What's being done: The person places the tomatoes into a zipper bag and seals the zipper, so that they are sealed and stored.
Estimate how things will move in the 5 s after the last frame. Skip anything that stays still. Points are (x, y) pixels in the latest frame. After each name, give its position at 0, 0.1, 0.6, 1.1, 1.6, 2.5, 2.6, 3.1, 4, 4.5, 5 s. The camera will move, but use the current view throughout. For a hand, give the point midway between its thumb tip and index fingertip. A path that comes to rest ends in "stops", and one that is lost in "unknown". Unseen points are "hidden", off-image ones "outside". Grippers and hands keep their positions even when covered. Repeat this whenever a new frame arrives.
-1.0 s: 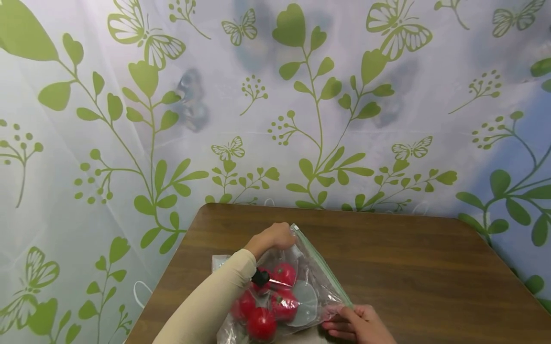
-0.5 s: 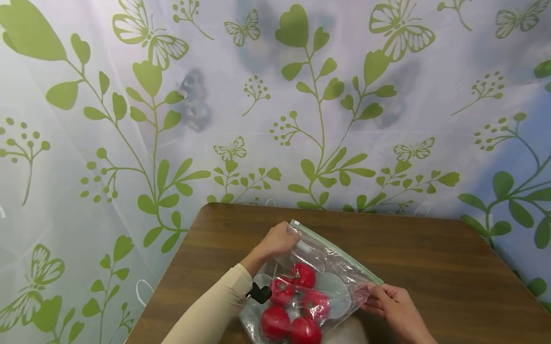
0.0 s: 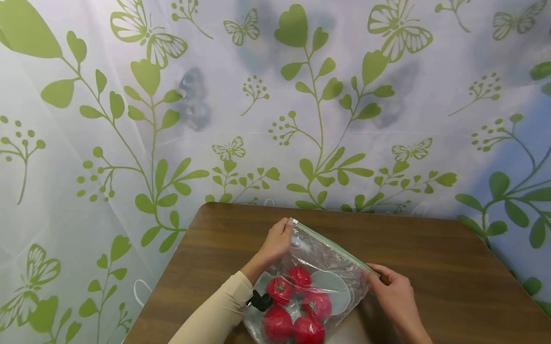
right hand: (368, 268) (367, 260) (326, 231) (302, 220) (303, 225) (329, 245) (332, 249) (350, 265) (378, 294) (379, 293) unknown

